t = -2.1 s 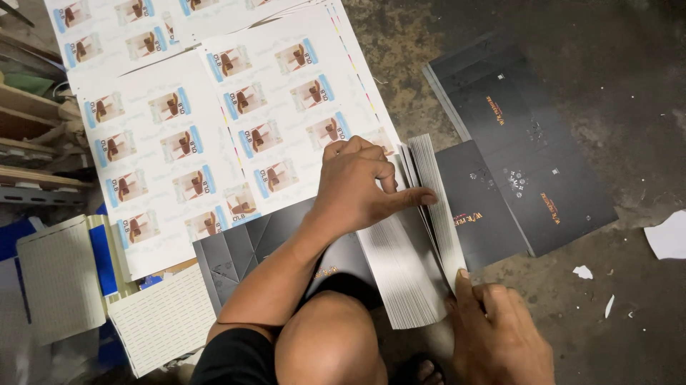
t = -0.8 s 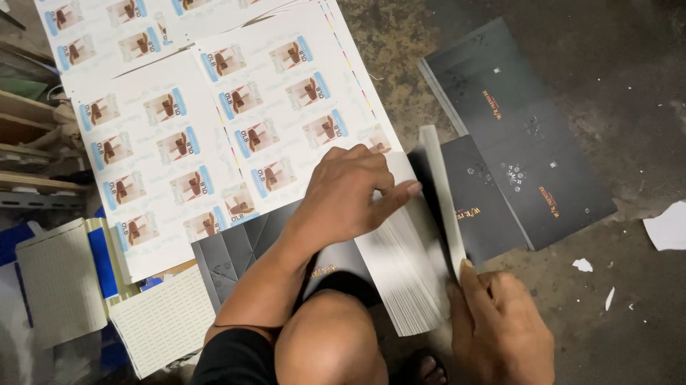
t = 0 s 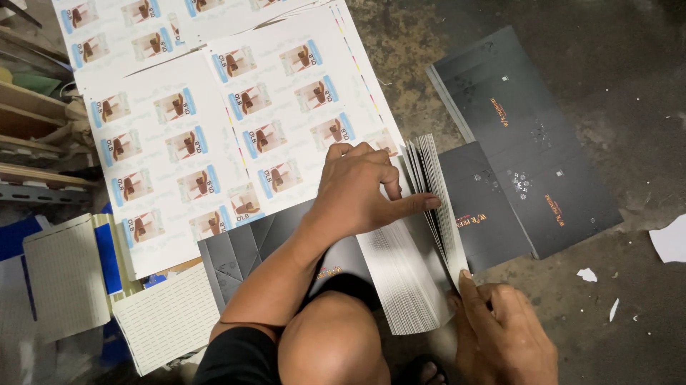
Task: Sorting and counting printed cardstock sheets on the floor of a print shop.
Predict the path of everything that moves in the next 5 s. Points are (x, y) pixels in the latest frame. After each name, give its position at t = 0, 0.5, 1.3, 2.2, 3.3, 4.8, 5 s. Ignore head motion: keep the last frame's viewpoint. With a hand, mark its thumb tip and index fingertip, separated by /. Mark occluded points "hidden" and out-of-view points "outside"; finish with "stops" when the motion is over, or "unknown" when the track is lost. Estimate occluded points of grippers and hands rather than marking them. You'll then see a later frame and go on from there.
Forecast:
batch of black printed cardstock sheets: (397, 244) (398, 244) (403, 250) (411, 247) (395, 255) (400, 254) (392, 249)
left hand: (434, 216)/(382, 209) (430, 211)/(387, 203) (420, 226)/(409, 217) (430, 200)/(410, 211) (436, 226)/(388, 220) (421, 211)/(399, 210) (436, 210)/(377, 209)
right hand: (457, 307)/(460, 275) (459, 303)/(462, 273) (521, 247)/(545, 237) (484, 291)/(497, 277) (462, 320)/(471, 285) (471, 283)/(489, 275) (454, 308)/(466, 278)

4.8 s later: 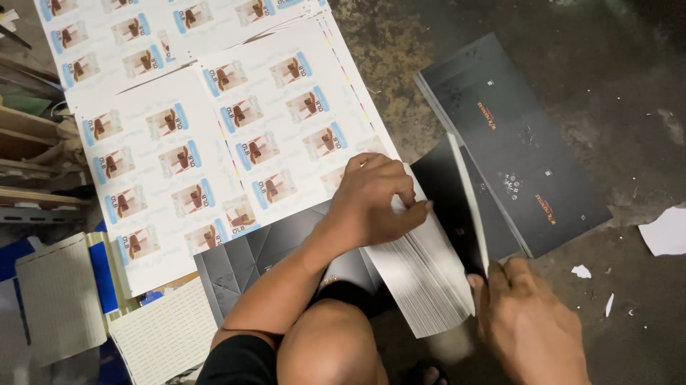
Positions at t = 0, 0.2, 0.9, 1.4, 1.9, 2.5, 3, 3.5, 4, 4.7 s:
batch of black printed cardstock sheets: (403, 255) (396, 250) (394, 251) (394, 252) (403, 254) (395, 253) (392, 251) (398, 253) (389, 244) (399, 240)
left hand: (422, 211)/(400, 210) (437, 209)/(379, 210) (436, 213)/(381, 211) (434, 211)/(383, 212) (420, 210)/(408, 205) (436, 217)/(378, 211) (434, 214)/(380, 212) (420, 203)/(402, 186) (416, 204)/(362, 207) (421, 211)/(369, 211)
right hand: (475, 282)/(493, 273) (459, 306)/(470, 276) (463, 311)/(471, 272) (466, 308)/(473, 270) (463, 286)/(486, 270) (452, 310)/(466, 279) (450, 303)/(464, 275) (456, 292)/(473, 274) (443, 291)/(457, 288) (444, 286)/(453, 289)

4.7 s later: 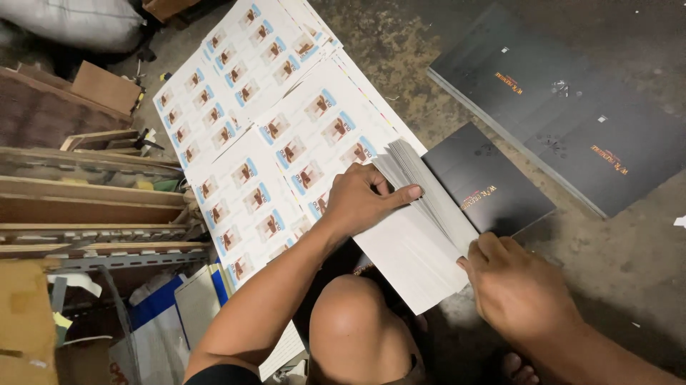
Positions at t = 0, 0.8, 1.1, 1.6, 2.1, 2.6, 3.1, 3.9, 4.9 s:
left hand: (419, 198)/(375, 210) (407, 204)/(390, 205) (416, 184)/(370, 208) (418, 190)/(373, 208) (418, 190)/(373, 210) (404, 194)/(384, 202) (414, 189)/(373, 207) (414, 191)/(376, 207) (400, 209)/(408, 191)
right hand: (464, 267)/(478, 270) (471, 253)/(490, 254) (456, 267)/(470, 273) (459, 266)/(468, 263) (459, 263)/(470, 263) (457, 254)/(472, 260) (452, 264)/(462, 264) (455, 263)/(466, 261) (516, 217)/(539, 208)

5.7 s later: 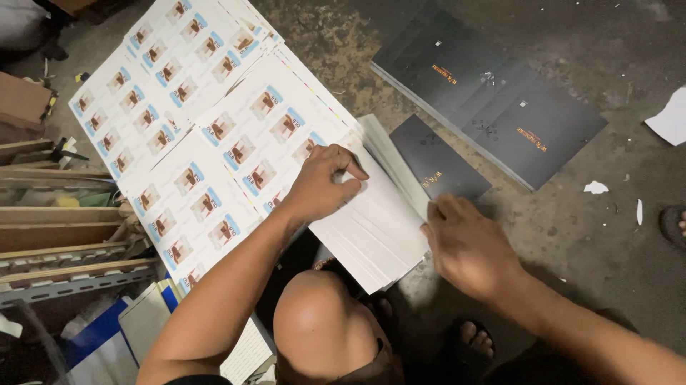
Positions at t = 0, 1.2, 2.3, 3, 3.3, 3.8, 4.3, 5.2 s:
left hand: (358, 183)/(357, 182) (380, 180)/(348, 189) (386, 184)/(351, 192) (386, 177)/(351, 195) (384, 176)/(351, 192) (384, 177)/(353, 191) (370, 189)/(363, 185) (384, 173)/(346, 196)

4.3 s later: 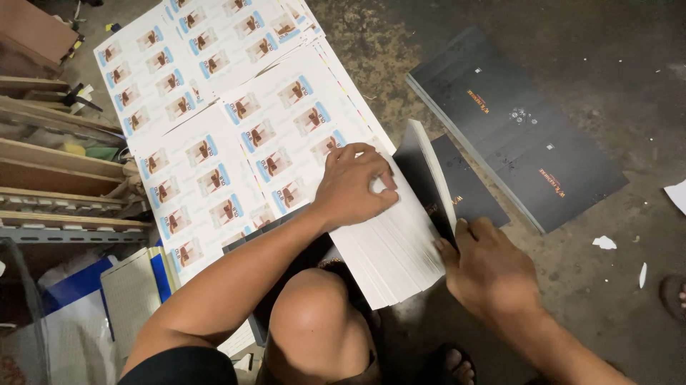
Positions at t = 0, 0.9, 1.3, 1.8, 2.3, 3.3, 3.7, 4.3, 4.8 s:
left hand: (394, 195)/(387, 190) (413, 181)/(369, 198) (410, 183)/(371, 198) (393, 188)/(375, 153) (420, 179)/(370, 196) (415, 182)/(373, 194) (411, 183)/(379, 187) (438, 172)/(415, 119) (318, 145)/(308, 131)
right hand: (444, 245)/(462, 239) (441, 255)/(452, 234) (439, 257)/(450, 235) (435, 249)/(457, 237) (442, 257)/(448, 239) (443, 255)/(452, 235) (445, 252)/(450, 233) (453, 207)/(448, 194) (479, 184)/(488, 184)

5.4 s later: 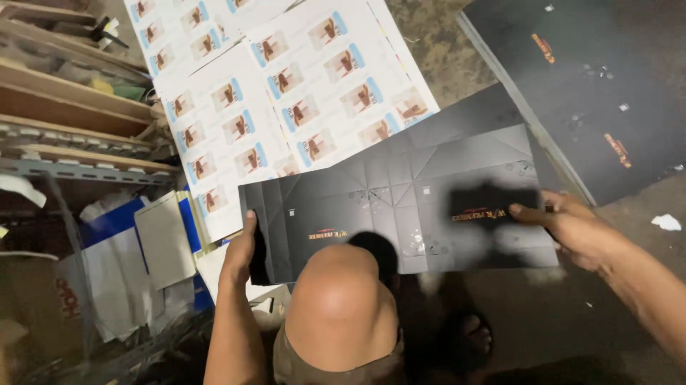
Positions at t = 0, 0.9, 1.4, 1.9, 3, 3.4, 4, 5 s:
batch of black printed cardstock sheets: (394, 212) (623, 61) (685, 51) (626, 71) (654, 72) (667, 33) stops
batch of black printed cardstock sheets: (450, 123) (450, 123) (450, 123) (450, 123) (450, 123) (450, 123) (430, 157) (444, 162)
left hand: (249, 214)/(251, 233) outside unknown
right hand: (512, 204)/(514, 203) outside outside outside outside (674, 154)/(672, 149) (565, 163)/(590, 152) (537, 183)/(552, 184)

